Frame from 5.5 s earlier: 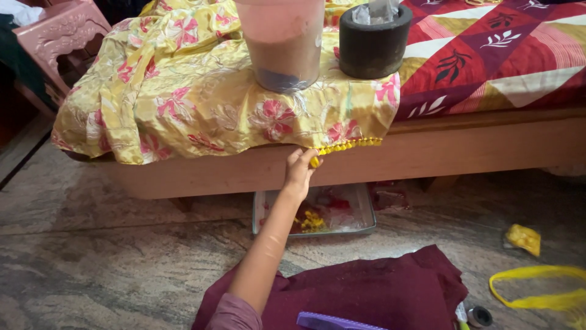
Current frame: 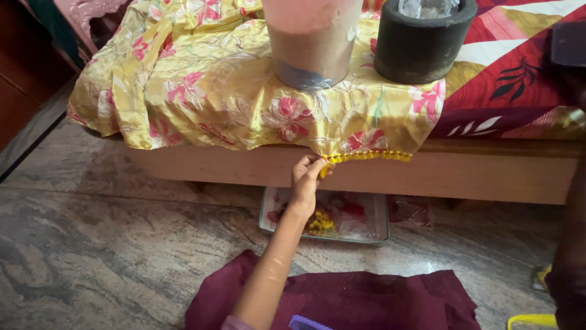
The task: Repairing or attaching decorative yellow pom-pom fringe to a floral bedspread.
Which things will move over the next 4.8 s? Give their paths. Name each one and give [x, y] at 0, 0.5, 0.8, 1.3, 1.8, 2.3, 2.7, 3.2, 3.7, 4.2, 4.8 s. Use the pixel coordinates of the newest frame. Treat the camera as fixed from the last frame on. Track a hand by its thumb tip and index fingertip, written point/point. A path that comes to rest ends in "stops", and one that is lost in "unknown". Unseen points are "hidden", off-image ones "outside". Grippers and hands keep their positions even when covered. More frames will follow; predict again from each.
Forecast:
yellow pom-pom fringe: [361, 157] [369, 159] [374, 163] [373, 162] [374, 161] [375, 164] [374, 163] [373, 164] [373, 164] [376, 164] [369, 164]
left hand: [323, 160]/[324, 161] [330, 160]/[334, 162] [338, 164]/[339, 167] [339, 163]/[341, 165] [334, 162]/[335, 162] [331, 162]/[329, 163] [317, 162]/[319, 159] [328, 167]/[329, 159] [328, 161]/[326, 162] [344, 163]/[343, 158] [325, 159]/[322, 161]

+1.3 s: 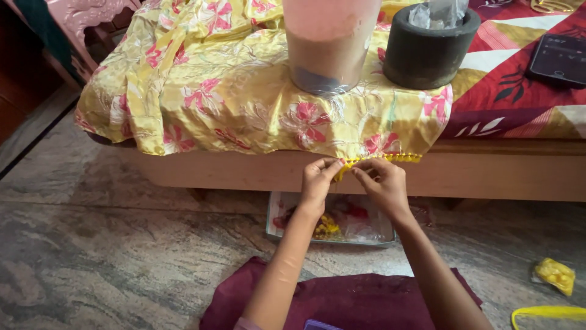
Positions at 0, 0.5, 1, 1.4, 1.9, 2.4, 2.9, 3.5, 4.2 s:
left hand: [340, 161]/[342, 163] [336, 161]/[337, 160] [334, 159]/[332, 160] [321, 160]/[322, 157] [333, 164]/[335, 156] [332, 158]/[330, 159] [347, 160]/[346, 155] [329, 156]/[326, 158] [326, 152]/[324, 154]

